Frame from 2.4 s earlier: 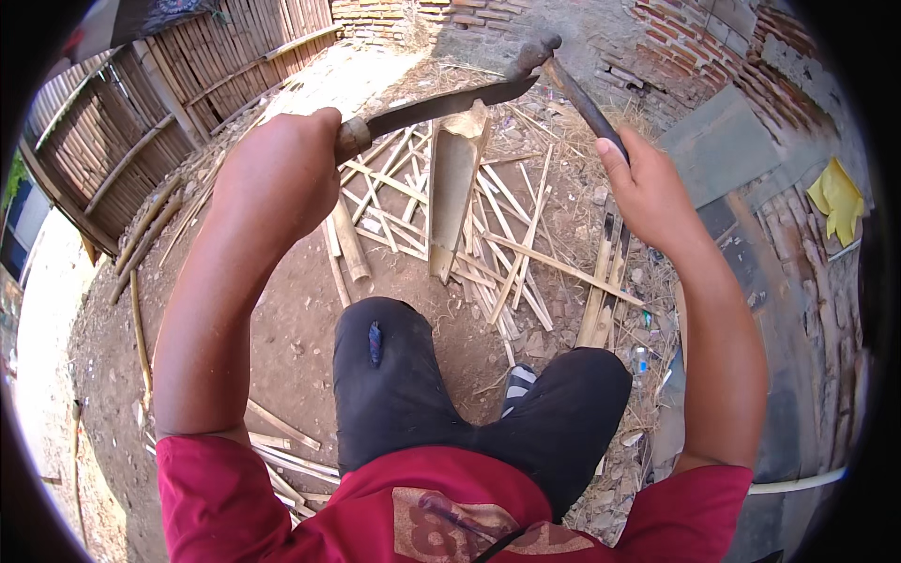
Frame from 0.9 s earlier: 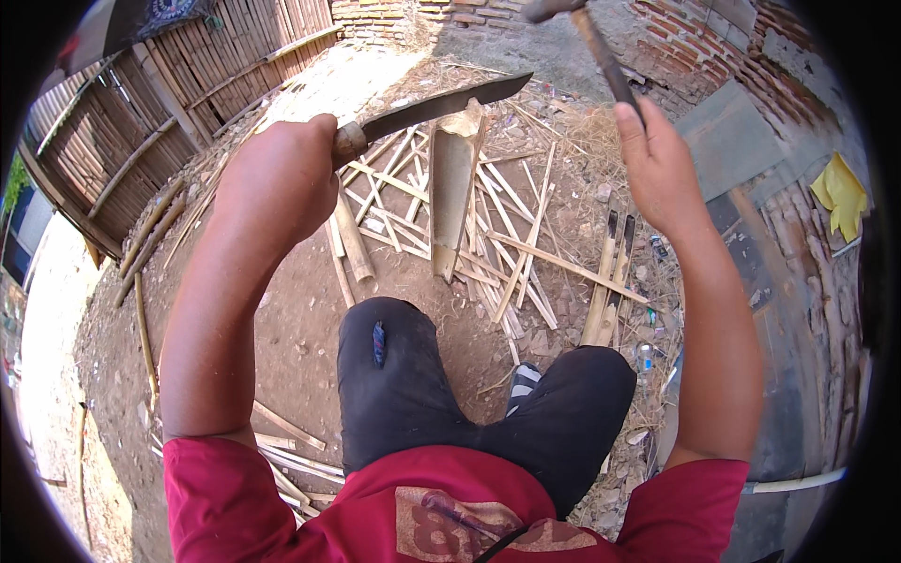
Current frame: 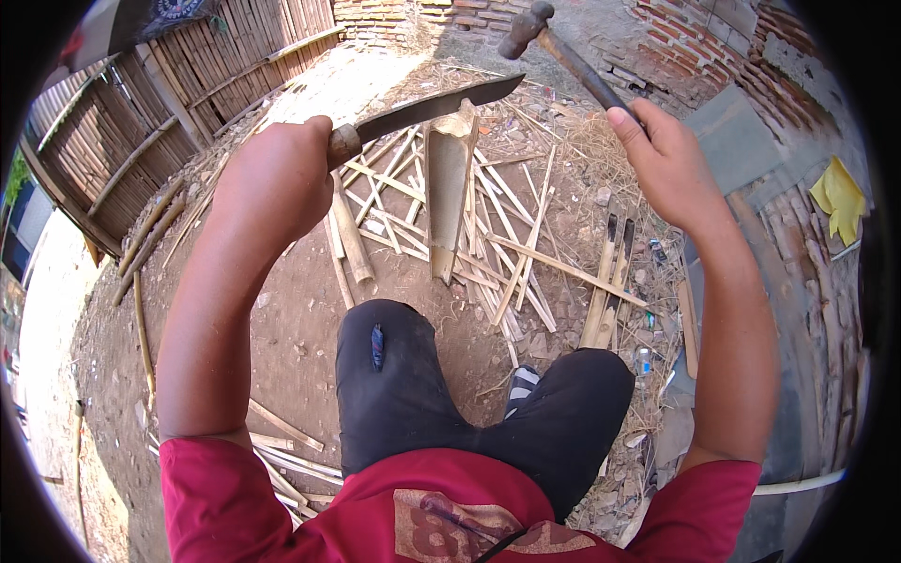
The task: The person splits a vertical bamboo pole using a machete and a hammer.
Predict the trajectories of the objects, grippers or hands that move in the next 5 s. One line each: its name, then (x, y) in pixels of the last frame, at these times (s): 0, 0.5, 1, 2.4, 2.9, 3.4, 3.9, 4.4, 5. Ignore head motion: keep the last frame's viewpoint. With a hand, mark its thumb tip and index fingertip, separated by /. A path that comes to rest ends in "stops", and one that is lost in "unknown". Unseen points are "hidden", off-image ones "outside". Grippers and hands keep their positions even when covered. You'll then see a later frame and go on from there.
hammer with dark handle: (574, 63) (634, 43) (664, 40) (639, 38) (687, 38) (551, 89) (605, 40) (614, 43) (565, 89)
left hand: (307, 167)/(306, 159) (308, 167)/(307, 155) (310, 165)/(309, 158) (306, 172)/(306, 163) (310, 170)/(311, 159) (308, 169)/(307, 157) (299, 156)/(297, 146) (321, 141)/(306, 127) (332, 142)/(320, 140)
right hand: (617, 108)/(633, 131) (643, 79)/(640, 105) (634, 70)/(640, 101) (649, 72)/(647, 100) (653, 70)/(649, 104) (580, 136)/(603, 156) (634, 87)/(639, 119) (634, 91)/(639, 125) (603, 118)/(621, 146)

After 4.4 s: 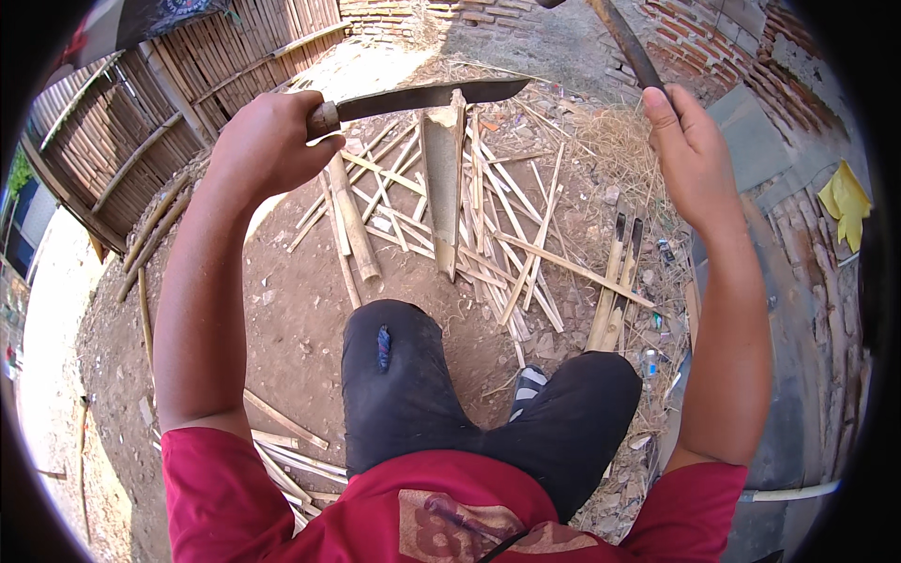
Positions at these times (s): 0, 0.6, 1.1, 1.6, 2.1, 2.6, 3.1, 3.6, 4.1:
machete with wooden handle: (414, 97) (430, 106) stops
hammer with dark handle: (626, 39) (575, 86) (620, 30) (659, 24) (568, 90) (572, 62) (666, 19) (601, 49) (567, 82)
left hand: (322, 139)/(307, 125) (333, 140)/(322, 138) (329, 145)/(321, 143) stops
right hand: (647, 90)/(651, 124) (615, 117)/(633, 146) (639, 75)/(646, 112) (660, 68)/(661, 101) (607, 116)/(621, 145) (605, 108)/(619, 139) (661, 59)/(662, 100) (604, 112)/(618, 142) (597, 117)/(615, 150)

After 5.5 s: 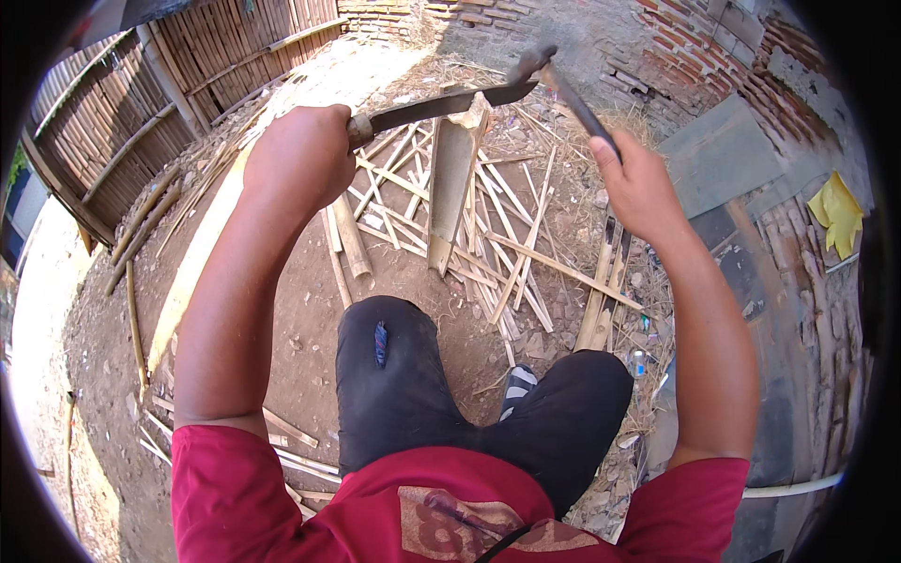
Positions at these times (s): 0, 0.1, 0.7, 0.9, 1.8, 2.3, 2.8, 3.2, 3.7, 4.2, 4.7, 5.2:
hammer with dark handle: (569, 96) (605, 42) (661, 45) (591, 60) (653, 27) (631, 49) (558, 96) (576, 93) (589, 50) (676, 29) (639, 48) (557, 88)
left hand: (339, 141)/(330, 142) (336, 142)/(328, 143) (340, 143)/(329, 144) (338, 144)/(327, 145) (330, 149)/(323, 148) (328, 148)/(321, 149) (332, 152)/(322, 153) (327, 157)/(319, 154) (342, 152)/(327, 159) stops
right hand: (619, 108)/(623, 135) (633, 87)/(637, 118) (636, 97)/(633, 126) (618, 109)/(624, 140) (649, 64)/(648, 93) (628, 93)/(627, 123) (594, 120)/(611, 147) (608, 117)/(624, 145) (617, 89)/(623, 103) (655, 59)/(653, 89) (609, 104)/(620, 126) (596, 108)/(614, 129)

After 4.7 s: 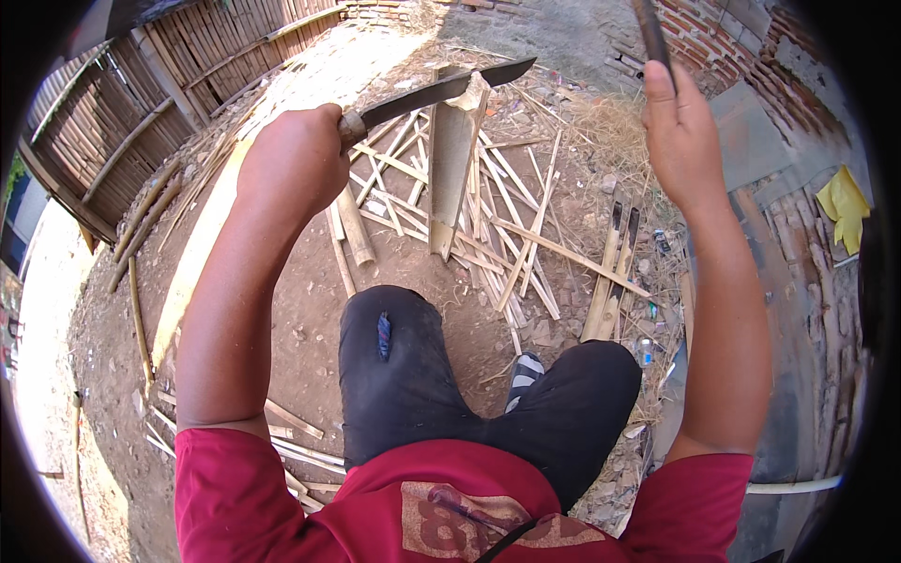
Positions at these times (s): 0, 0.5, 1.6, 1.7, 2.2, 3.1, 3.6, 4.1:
machete with wooden handle: (429, 94) (429, 97) (426, 116) (431, 122) (429, 103) (417, 97) (426, 108) (425, 109)
hammer with dark handle: (650, 28) (564, 68) (558, 78) (539, 109) (586, 111) (539, 91) (557, 78) (574, 89)
half-round bamboo pole: (450, 163) (450, 163) (449, 164) (456, 164) (450, 148) (446, 138) (451, 141) (454, 142)
left hand: (334, 138)/(322, 142) (336, 137)/(324, 140) (337, 163)/(328, 162) (344, 163)/(335, 162) (356, 156)/(338, 151) (337, 140)/(324, 130) (348, 151)/(334, 141) (333, 149)/(328, 143)
right hand: (620, 84)/(630, 108) (606, 88)/(624, 111) (583, 118)/(590, 146) (570, 136)/(583, 162) (589, 160)/(588, 178) (570, 137)/(564, 141) (595, 135)/(588, 141) (604, 150)/(597, 156)

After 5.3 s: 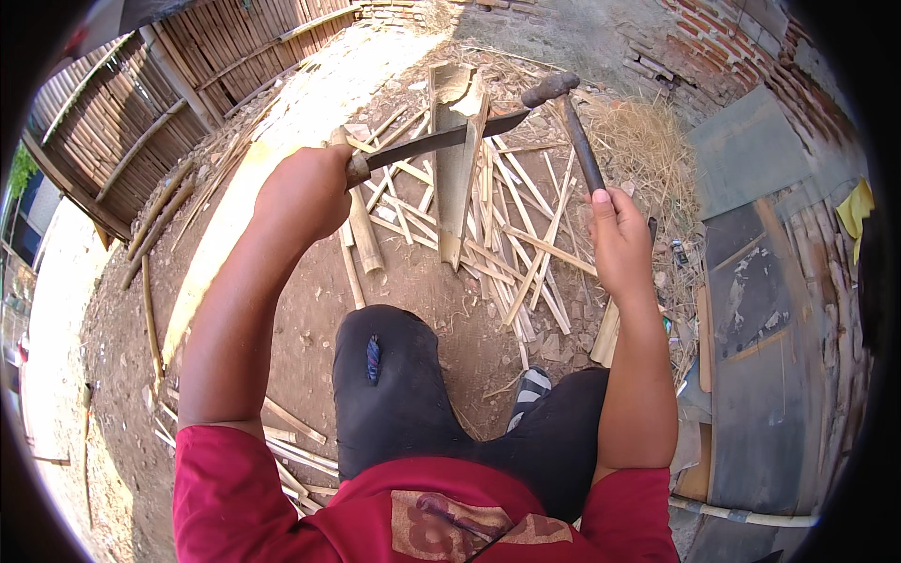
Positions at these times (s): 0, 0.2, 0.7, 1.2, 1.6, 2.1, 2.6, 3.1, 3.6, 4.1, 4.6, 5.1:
machete with wooden handle: (434, 141) (438, 139) (463, 144) (470, 157) (463, 156) (458, 158) (465, 159) (458, 165) (450, 167) (455, 170) stops
hammer with dark handle: (577, 134) (614, 103) (603, 147) (599, 154) (595, 151) (636, 138) (592, 161) (569, 176) (585, 156) (596, 154) (560, 177) (564, 168)
half-round bamboo pole: (455, 166) (460, 162) (481, 169) (487, 180) (480, 177) (476, 179) (482, 177) (475, 180) stops
left hand: (335, 183)/(334, 175) (336, 182)/(336, 173) (357, 179)/(356, 171) (374, 190)/(374, 182) (372, 188)/(369, 183) (365, 187)/(363, 183) (371, 188)/(370, 184) (364, 197)/(368, 187) (365, 196)/(366, 193) stops
right hand: (598, 189)/(588, 198) (619, 181)/(602, 184) (614, 209)/(610, 212) (620, 220)/(613, 220) (615, 215)/(607, 216) (629, 209)/(617, 205) (603, 214)/(596, 213) (585, 221)/(581, 222) (595, 213)/(589, 213) (589, 219)/(586, 222) (574, 221)/(574, 222) (583, 222)/(574, 227)

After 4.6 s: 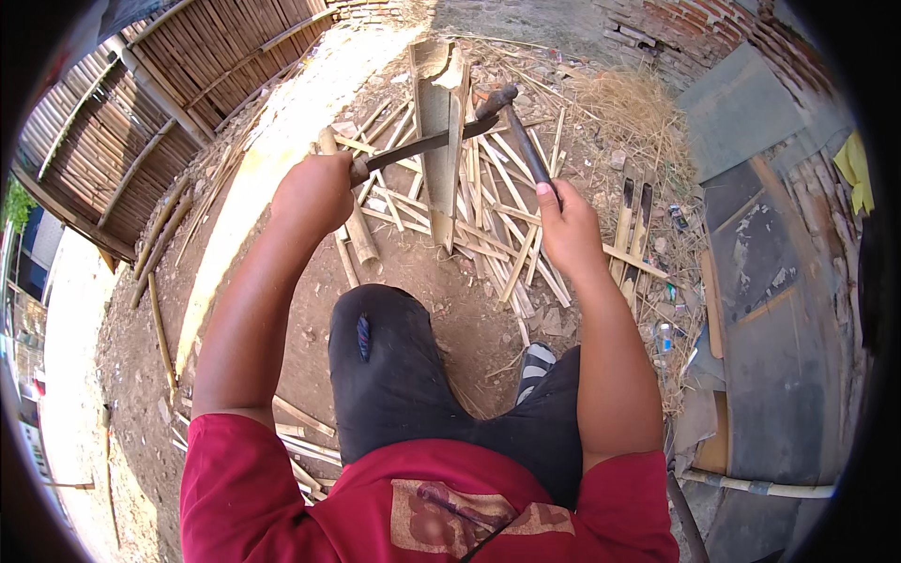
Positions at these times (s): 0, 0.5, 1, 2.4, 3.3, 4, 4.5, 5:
machete with wooden handle: (422, 145) (419, 149) (419, 150) (428, 137) (424, 149) (440, 150) (437, 153) (443, 161)
hammer with dark handle: (522, 138) (524, 128) (545, 101) (529, 115) (516, 141) (568, 115) (526, 151) (518, 149)
half-round bamboo pole: (441, 146) (437, 150) (436, 150) (439, 132) (439, 139) (456, 141) (453, 140) (465, 143)
left hand: (342, 182)/(340, 181) (339, 188)/(340, 183) (338, 188)/(340, 183) (374, 183)/(356, 181) (365, 186)/(349, 185) (367, 194)/(369, 187) (359, 195)/(364, 189) (370, 199)/(377, 196)
right hand: (541, 179)/(545, 183) (549, 179)/(544, 186) (556, 171)/(553, 173) (549, 170)/(546, 174) (539, 179)/(541, 186) (559, 173)/(557, 181) (540, 184)/(543, 192) (540, 185)/(544, 197)

